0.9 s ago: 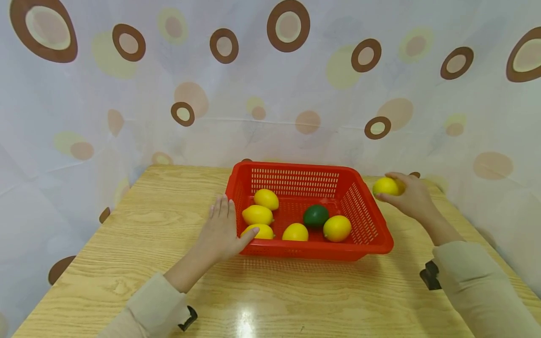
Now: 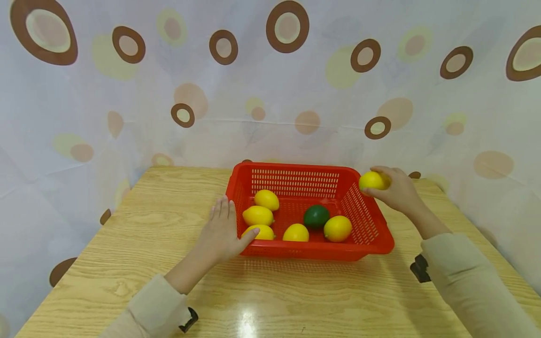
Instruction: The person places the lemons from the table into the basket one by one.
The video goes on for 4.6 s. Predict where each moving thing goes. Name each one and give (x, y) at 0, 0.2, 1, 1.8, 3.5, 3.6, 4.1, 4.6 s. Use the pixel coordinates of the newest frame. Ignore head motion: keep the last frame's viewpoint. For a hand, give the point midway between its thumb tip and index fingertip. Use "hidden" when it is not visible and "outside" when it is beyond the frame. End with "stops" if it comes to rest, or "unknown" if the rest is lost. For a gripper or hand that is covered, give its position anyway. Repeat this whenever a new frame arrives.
yellow lemon: (371, 182) (368, 180) (358, 170) (330, 172) (301, 194) (301, 196) (300, 200) (284, 223)
right hand: (369, 179) (366, 177) (357, 167) (330, 169) (302, 194) stops

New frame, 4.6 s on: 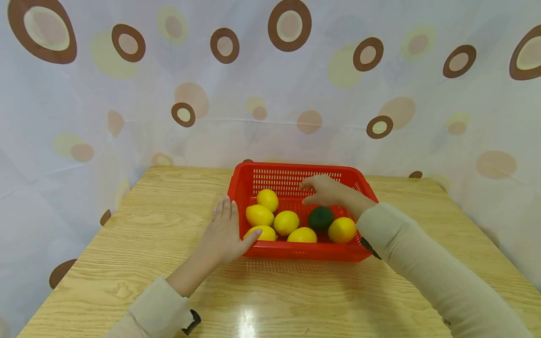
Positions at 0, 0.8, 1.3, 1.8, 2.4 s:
right hand: (305, 196) (315, 196) (316, 206) (312, 208) (325, 210)

